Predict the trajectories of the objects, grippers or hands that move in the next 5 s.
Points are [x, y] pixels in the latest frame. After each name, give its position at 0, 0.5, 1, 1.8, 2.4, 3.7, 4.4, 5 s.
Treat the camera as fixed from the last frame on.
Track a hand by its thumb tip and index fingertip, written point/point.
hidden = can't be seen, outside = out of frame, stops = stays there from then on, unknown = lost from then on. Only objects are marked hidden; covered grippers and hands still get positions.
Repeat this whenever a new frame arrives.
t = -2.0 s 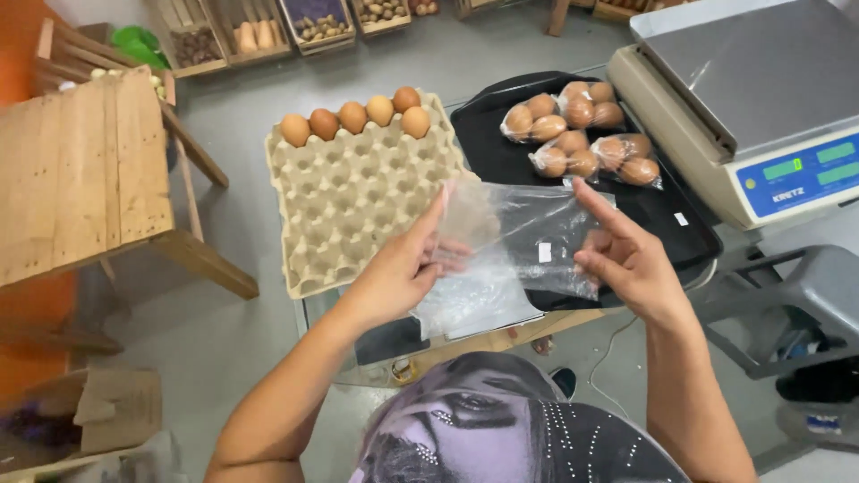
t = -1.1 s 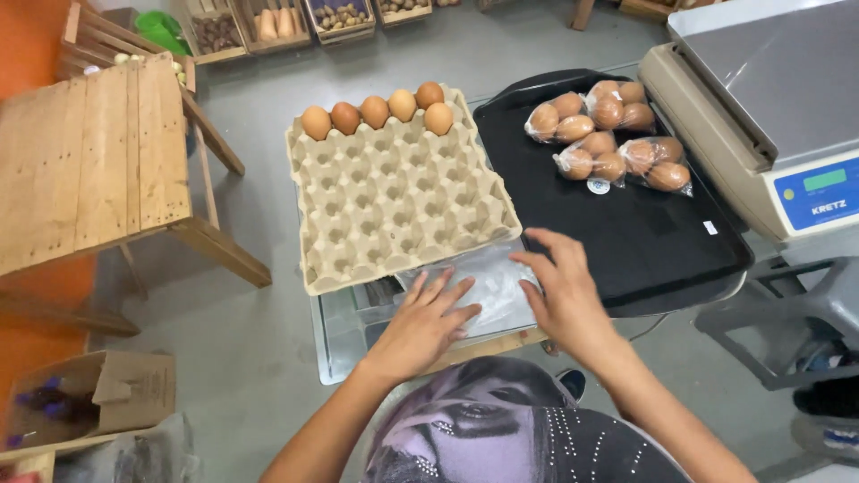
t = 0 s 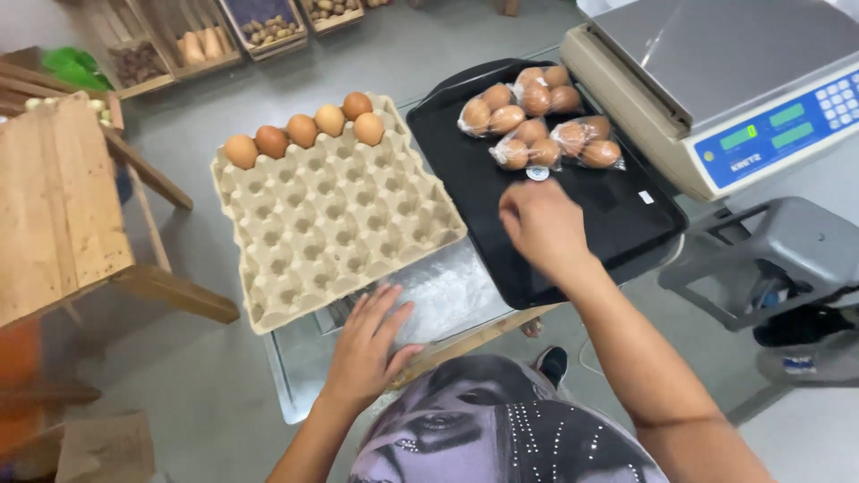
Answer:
clear plastic egg bag: [525, 146] [517, 168] [554, 247] [549, 252] [546, 257] [550, 255] [554, 252] [555, 247]
left hand: [421, 347]/[411, 307] [469, 288]/[473, 271] [552, 233]/[556, 227] [546, 235]/[550, 228] [556, 231]/[554, 225] [545, 235]/[556, 216] [543, 224]/[543, 210] [556, 258]/[543, 219]
right hand: [508, 213]/[505, 211] [526, 175]/[505, 157] [537, 263]/[554, 221] [564, 238]/[562, 233] [565, 232]/[574, 229] [578, 230]/[571, 230] [569, 233]/[573, 232] [560, 240]/[582, 213]

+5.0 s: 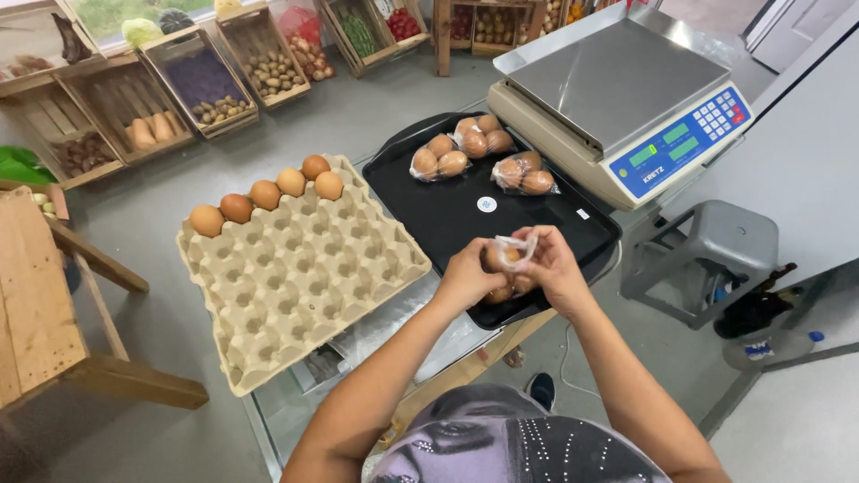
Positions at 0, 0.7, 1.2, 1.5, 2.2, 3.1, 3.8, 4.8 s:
brown egg: [509, 256] [522, 251] [502, 228] [312, 171] hidden [299, 201] stops
brown egg: hidden hidden hidden hidden hidden [508, 256] hidden [266, 212]
left hand: [513, 280]/[496, 248] [504, 242]/[509, 236] [513, 248]/[498, 213] [308, 174]/[302, 162] [343, 198]/[336, 170] [488, 287]/[483, 232] [522, 257]/[513, 255] [267, 221]/[270, 216]
right hand: [512, 264]/[527, 237] [499, 273]/[509, 233] [513, 264]/[514, 245] [500, 271]/[501, 246] [500, 266]/[505, 243] [489, 283]/[500, 236] [502, 282]/[508, 252] [503, 273]/[503, 269]

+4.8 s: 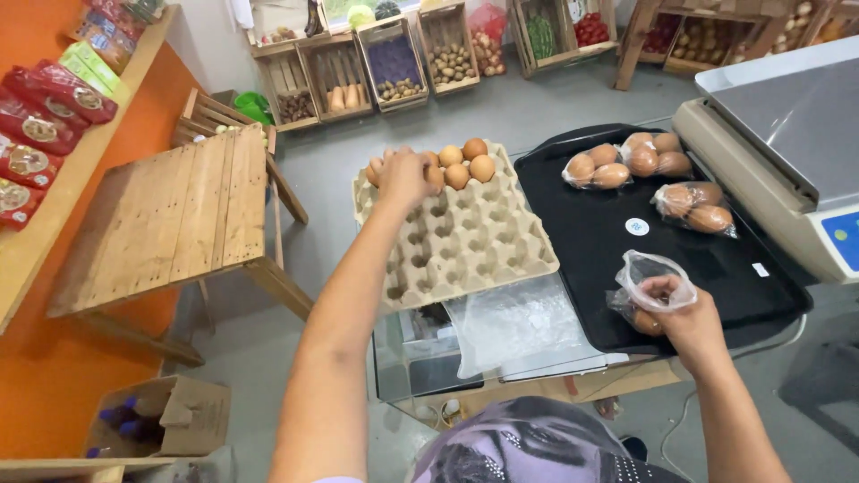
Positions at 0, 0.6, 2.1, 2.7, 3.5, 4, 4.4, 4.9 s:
clear plastic egg bag: [650, 293] [659, 288] [670, 296] [660, 289] [653, 283] [638, 285] [605, 282] [510, 323]
brown egg: [648, 319] [651, 311] hidden [437, 167] [407, 191] stops
left hand: [428, 186]/[432, 182] [600, 275]/[600, 222] [664, 289]/[675, 268] [435, 186]/[433, 162] [535, 221]/[542, 206] [593, 276]/[615, 226] [545, 292]/[546, 233] [414, 318]/[387, 270]
right hand: [640, 300]/[641, 297] [642, 286]/[652, 279] [641, 297]/[657, 282] [654, 297]/[654, 283] [649, 292]/[650, 272] [710, 286]/[718, 272] [643, 320]/[662, 246] [554, 336]/[545, 266]

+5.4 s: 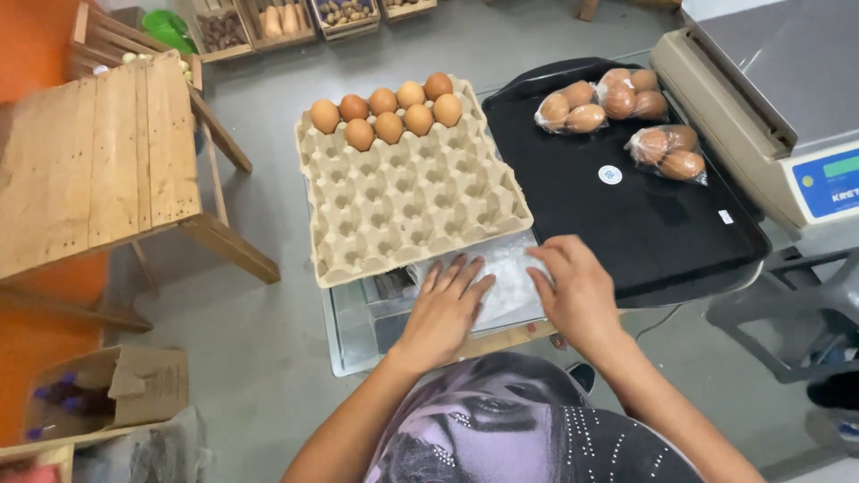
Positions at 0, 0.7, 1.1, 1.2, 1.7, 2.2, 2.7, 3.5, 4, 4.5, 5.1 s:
clear plastic egg bag: [499, 284] [468, 275] stops
clear plastic egg bag: [666, 153] [666, 153] [643, 145] [639, 144] [631, 185] [659, 225] [681, 227] [667, 225] [668, 228] [673, 216] [672, 228]
left hand: [477, 304]/[491, 279] [487, 313]/[482, 269] [465, 293]/[473, 280] [494, 286]/[504, 275] [613, 266]/[627, 243] [659, 209]/[659, 200] [672, 221]/[674, 212] [678, 219]/[680, 209] [679, 223]/[671, 216] [667, 220]/[674, 200] [648, 209]/[654, 206]
right hand: [530, 271]/[530, 252] [501, 282]/[499, 258] [652, 172]/[654, 118] [647, 166]/[641, 124] [623, 194]/[631, 168] [641, 230]/[675, 199] [657, 245]/[678, 207] [682, 219]/[688, 219] [681, 214]/[690, 214] [684, 211]/[686, 216] [689, 216]/[698, 232]

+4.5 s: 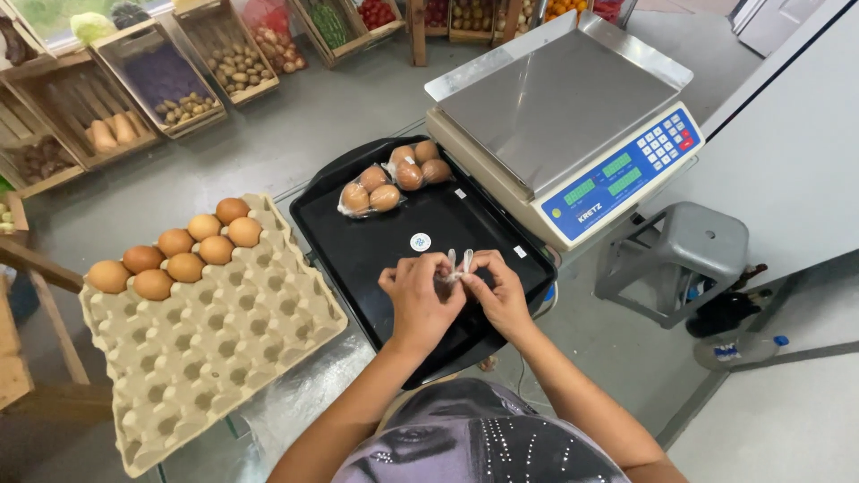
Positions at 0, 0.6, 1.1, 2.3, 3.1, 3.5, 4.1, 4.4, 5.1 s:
brown egg: hidden hidden hidden [464, 274] [460, 262] [472, 259] [451, 257] [436, 253] [99, 299]
left hand: [455, 286]/[449, 272] [436, 282]/[437, 281] [441, 279]/[441, 276] [459, 290]/[455, 256] [469, 285]/[458, 244] [469, 289]/[469, 251] [474, 278]/[458, 236] [429, 237]/[424, 238] [120, 306]/[89, 280]
right hand: [465, 275]/[469, 277] [472, 276]/[482, 289] [467, 274]/[464, 274] [440, 297]/[451, 274] [451, 290]/[454, 285] [469, 266]/[465, 280] [471, 269]/[473, 274] [475, 268]/[470, 262] [479, 260]/[477, 257]

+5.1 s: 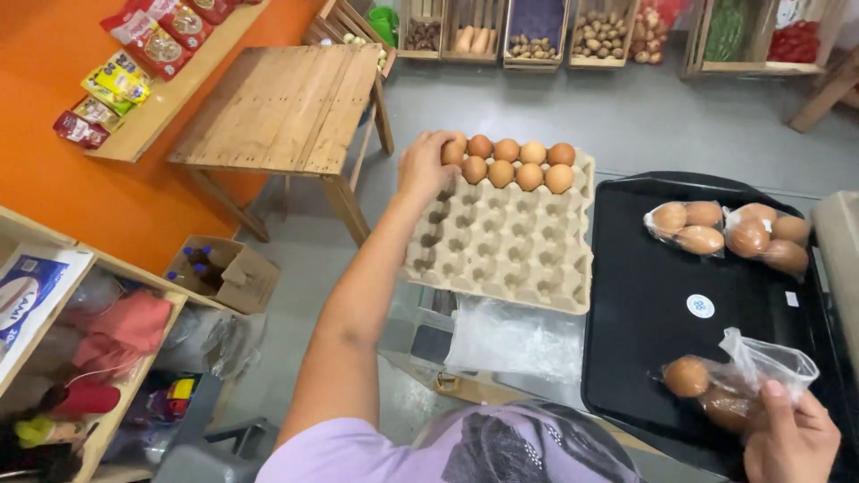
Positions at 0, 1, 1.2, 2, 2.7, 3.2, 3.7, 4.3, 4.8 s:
clear plastic egg bag: [738, 382] [730, 371] [731, 368] [716, 374] [719, 377] [713, 368] [705, 369] [746, 371] [733, 364]
brown egg: [686, 377] [692, 368] [710, 365] [731, 378] [729, 366] [595, 204] [581, 202] [564, 200] [564, 200]
brown egg: [729, 409] hidden hidden hidden hidden [714, 402] [704, 398] [758, 375] [750, 367]
left hand: [456, 169]/[455, 140] [677, 395]/[682, 357] [679, 383]/[668, 374] [731, 345]/[722, 347] [713, 381]/[750, 364] [590, 221]/[604, 184] [564, 193]/[572, 180] [727, 385]/[728, 368] [716, 297]/[735, 296]
right hand: [772, 379]/[765, 373] [671, 383]/[723, 354] [677, 384]/[719, 358] [678, 389]/[718, 361] [694, 387]/[701, 375] [706, 388]/[708, 372] [696, 380]/[700, 372] [734, 381]/[787, 357] [730, 378]/[766, 359]

